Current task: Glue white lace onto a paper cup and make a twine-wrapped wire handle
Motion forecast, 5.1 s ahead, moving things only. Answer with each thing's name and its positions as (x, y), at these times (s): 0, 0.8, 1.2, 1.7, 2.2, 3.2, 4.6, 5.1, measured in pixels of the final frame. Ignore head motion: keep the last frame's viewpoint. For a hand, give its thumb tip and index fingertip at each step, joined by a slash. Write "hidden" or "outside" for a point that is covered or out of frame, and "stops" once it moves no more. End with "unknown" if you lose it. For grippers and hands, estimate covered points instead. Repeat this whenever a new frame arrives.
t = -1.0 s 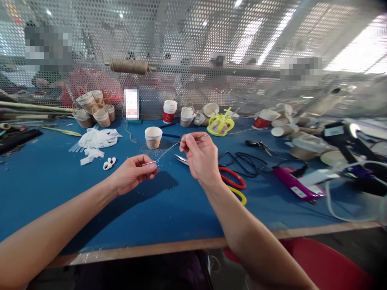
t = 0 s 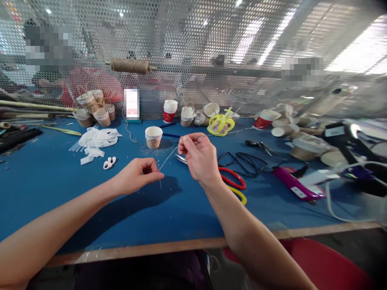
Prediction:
left hand: (165, 175)/(153, 179) (165, 175)/(156, 183) (159, 165)/(153, 173) (157, 167)/(150, 169) (161, 172)/(155, 180) (160, 172)/(152, 176) (162, 169)/(152, 178) (158, 167)/(151, 170)
right hand: (182, 138)/(186, 140) (185, 136)/(189, 139) (188, 134)/(191, 138) (187, 134)/(190, 138) (186, 134)/(190, 138) (185, 136)/(188, 139) (189, 134)/(193, 137) (189, 132)/(193, 135)

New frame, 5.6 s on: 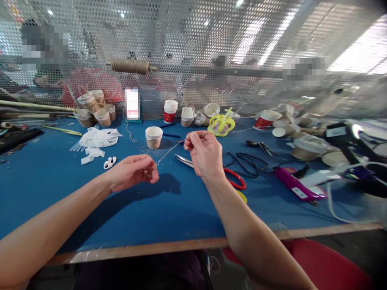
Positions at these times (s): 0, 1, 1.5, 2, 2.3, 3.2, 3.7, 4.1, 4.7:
left hand: (157, 161)/(153, 171) (157, 166)/(152, 169) (156, 165)/(155, 167) (161, 173)/(154, 179) (154, 167)/(151, 170) (156, 169)/(156, 174) (162, 177)/(154, 182) (149, 160)/(145, 166) (144, 159)/(142, 163)
right hand: (191, 132)/(194, 135) (192, 132)/(196, 135) (192, 131)/(197, 135) (189, 134)/(193, 136) (190, 134)/(192, 136) (190, 132)/(193, 136) (187, 133)/(190, 137) (184, 133)/(185, 136) (180, 135)/(182, 140)

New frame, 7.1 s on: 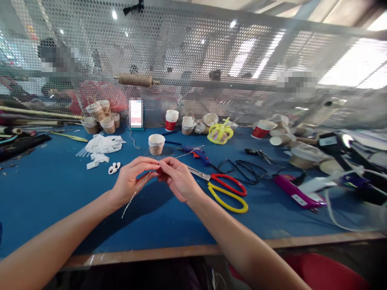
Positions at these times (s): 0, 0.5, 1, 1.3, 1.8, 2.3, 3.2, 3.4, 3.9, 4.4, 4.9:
thin twisted silver wire: (158, 166) (156, 168) (163, 164) (157, 179) (149, 186) (148, 194) (148, 189) (148, 190) (149, 192) (154, 196) (155, 198)
left hand: (156, 174)/(160, 168) (151, 173)/(157, 171) (143, 157)/(146, 162) (147, 160)/(145, 160) (156, 170)/(159, 188) (156, 170)/(162, 182) (153, 168)/(154, 172) (154, 170)/(154, 172) (154, 170)/(150, 178) (153, 169)/(152, 174) (153, 169)/(149, 175)
right hand: (160, 160)/(161, 164) (159, 161)/(160, 163) (181, 144)/(177, 148) (170, 152)/(169, 152) (151, 181)/(146, 184) (150, 184)/(148, 190) (150, 180)/(153, 191) (149, 181)/(152, 191) (150, 185)/(145, 191) (146, 182)/(144, 189) (145, 182)/(146, 190)

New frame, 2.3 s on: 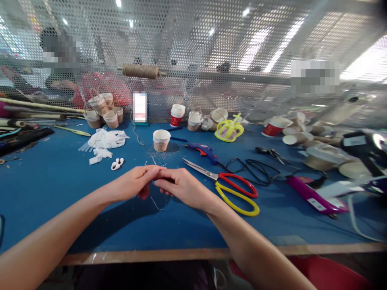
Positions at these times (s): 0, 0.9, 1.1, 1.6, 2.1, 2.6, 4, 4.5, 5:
thin twisted silver wire: (152, 193) (153, 187) (153, 189) (154, 192) (159, 197) (161, 198) (149, 171) stops
left hand: (162, 168)/(168, 180) (159, 166)/(159, 170) (160, 168)/(159, 170) (160, 168)/(155, 176) (160, 167)/(158, 173) (159, 168)/(154, 173) (144, 150)/(140, 156) (141, 148)/(136, 153) (141, 146)/(136, 153)

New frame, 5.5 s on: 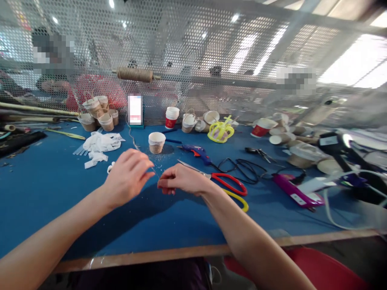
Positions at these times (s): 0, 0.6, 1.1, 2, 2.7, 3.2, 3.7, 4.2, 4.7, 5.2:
thin twisted silver wire: (157, 172) (158, 169) (156, 164) (164, 170) (157, 164) (153, 164) stops
blue-handled pliers: (170, 136) (170, 136) (170, 112) (170, 162) (165, 167) (163, 169) (163, 170) stops
left hand: (153, 172)/(153, 169) (156, 172)/(159, 177) (154, 167)/(157, 173) (164, 174)/(163, 184) (154, 168)/(161, 174) (155, 168)/(164, 170) (154, 169)/(161, 173) (155, 170)/(161, 177) stops
right hand: (157, 185)/(160, 190) (164, 132)/(164, 132) (176, 111)/(173, 113) (168, 165)/(169, 165) (166, 179)/(161, 164) (167, 180)/(161, 165) (167, 180)/(162, 167) (167, 181)/(162, 167) (168, 182)/(163, 169) (169, 181)/(163, 172)

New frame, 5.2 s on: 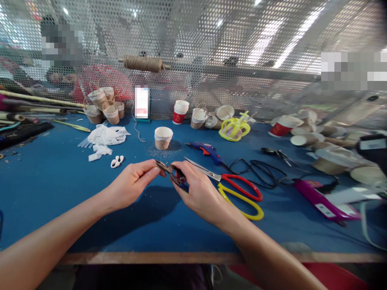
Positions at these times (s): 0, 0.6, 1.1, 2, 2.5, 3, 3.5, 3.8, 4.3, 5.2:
thin twisted silver wire: (157, 164) (156, 162) (157, 163) (138, 197) (140, 196) (145, 190) (159, 162) (159, 161) (147, 190) (149, 205)
left hand: (160, 168)/(165, 178) (158, 165)/(159, 176) (158, 167)/(159, 176) (159, 165)/(163, 175) (160, 168)/(160, 176) (158, 168)/(156, 169) (156, 164)/(157, 165) (157, 162)/(160, 165) (155, 164)/(158, 161) (160, 171)/(156, 173)
right hand: (174, 181)/(168, 170) (169, 180)/(167, 168) (173, 179)/(168, 171) (164, 182)/(164, 172) (166, 180)/(163, 178) (167, 178)/(167, 181) (167, 174)/(167, 175) (169, 172)/(168, 174) (169, 172)/(168, 176) (166, 179)/(164, 174)

